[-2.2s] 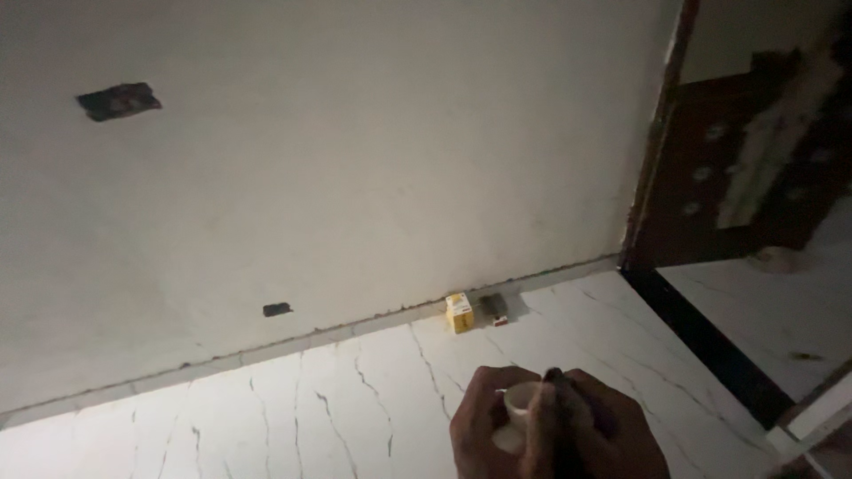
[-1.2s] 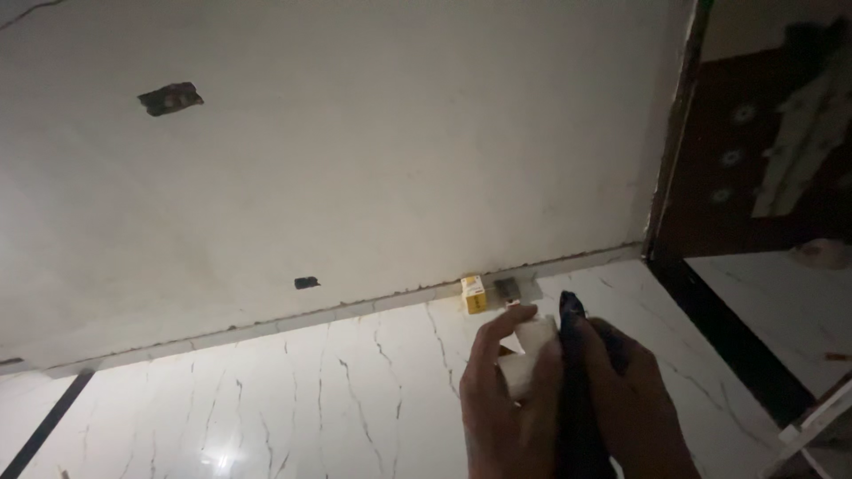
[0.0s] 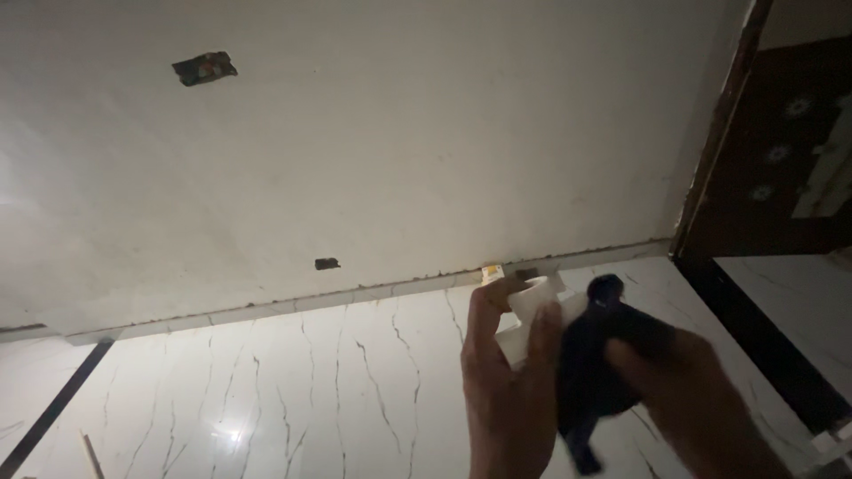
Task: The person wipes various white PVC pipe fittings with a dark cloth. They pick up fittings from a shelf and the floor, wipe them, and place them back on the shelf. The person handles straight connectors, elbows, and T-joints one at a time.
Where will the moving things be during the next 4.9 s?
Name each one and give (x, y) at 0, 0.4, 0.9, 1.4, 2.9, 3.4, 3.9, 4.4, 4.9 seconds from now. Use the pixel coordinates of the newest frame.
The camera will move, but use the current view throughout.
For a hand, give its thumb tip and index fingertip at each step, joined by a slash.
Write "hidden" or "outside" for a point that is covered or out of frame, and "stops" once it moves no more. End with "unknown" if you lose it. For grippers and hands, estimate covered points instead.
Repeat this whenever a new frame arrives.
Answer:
white PVC T-joint: (535, 317) (524, 324) (533, 320) (530, 327) (545, 314) (560, 326) (539, 345) (532, 335) (535, 311)
dark blue cloth: (599, 359) (591, 372) (579, 359) (587, 383) (582, 394) (589, 389) (592, 391) (576, 389) (566, 378)
left hand: (547, 302)/(535, 294) (537, 302)/(529, 300) (513, 301)/(525, 301) (546, 312)/(533, 305) (549, 336)/(525, 286) (536, 305)/(539, 276) (544, 342)/(518, 308) (506, 304)/(510, 275) (540, 303)/(527, 280)
right hand: (611, 334)/(609, 355) (585, 360)/(602, 367) (570, 355)/(574, 357) (594, 324)/(585, 350) (587, 364)/(604, 346) (596, 355)/(596, 362) (590, 360)/(590, 364) (562, 366)/(555, 373) (549, 363)/(552, 364)

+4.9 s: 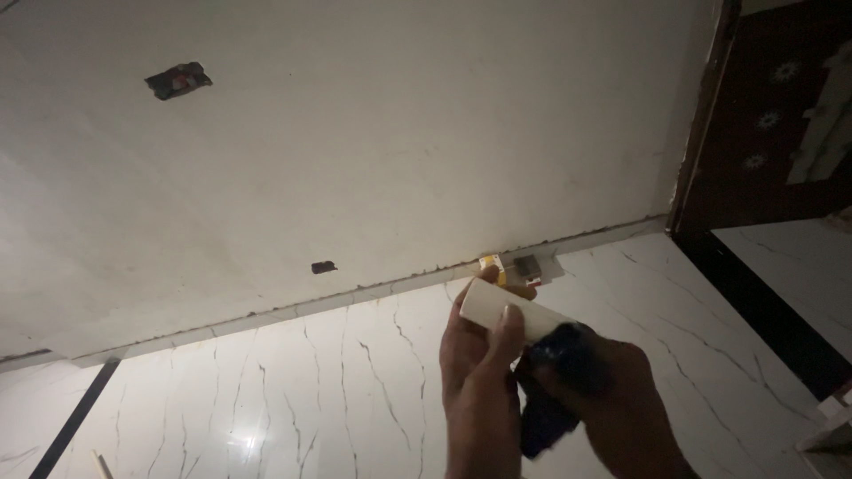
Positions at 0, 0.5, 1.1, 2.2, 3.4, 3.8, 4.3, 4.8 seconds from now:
white PVC T-joint: (516, 315) (530, 300) (472, 316) (505, 390) (533, 330) (528, 326) (538, 324) (527, 344)
dark blue cloth: (559, 379) (570, 373) (571, 382) (565, 403) (585, 386) (570, 375) (591, 380) (584, 401)
left hand: (519, 308)/(509, 282) (524, 312)/(506, 284) (463, 312)/(463, 288) (488, 322)/(514, 356) (557, 361)/(514, 296) (522, 338)/(505, 308) (536, 347)/(500, 281) (519, 336)/(493, 270)
right hand: (540, 364)/(544, 365) (559, 353)/(551, 339) (574, 356)/(572, 364) (534, 413)/(532, 395) (570, 385)/(560, 337) (562, 365)/(559, 356) (604, 348)/(599, 355) (582, 373)/(581, 379)

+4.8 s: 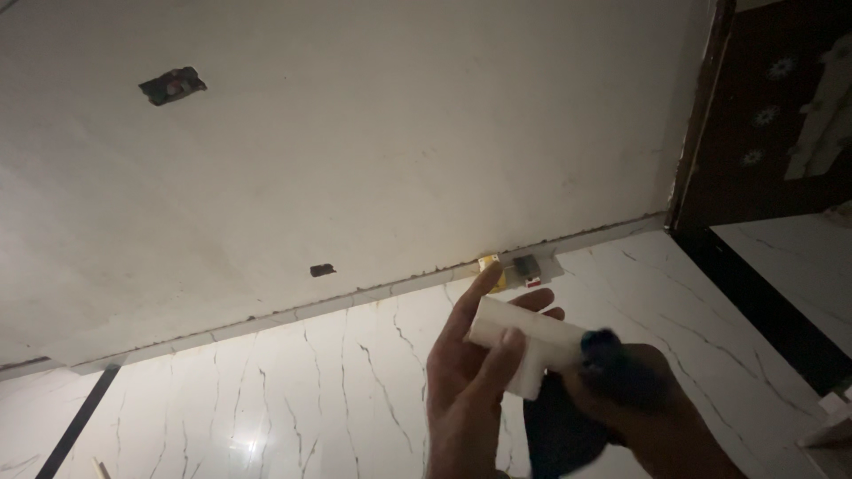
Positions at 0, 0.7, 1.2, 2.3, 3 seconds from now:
white PVC T-joint: (527, 341) (474, 328) (479, 307) (472, 328) (479, 319)
dark blue cloth: (586, 399) (672, 348) (561, 377) (569, 380) (586, 355)
left hand: (518, 333)/(492, 268) (469, 320)/(455, 314) (452, 304)/(456, 274) (441, 313)/(447, 295) (449, 304)/(457, 289)
right hand: (583, 371)/(583, 378) (686, 317)/(665, 330) (546, 379)/(530, 348) (611, 368)/(623, 335) (610, 327)/(612, 342)

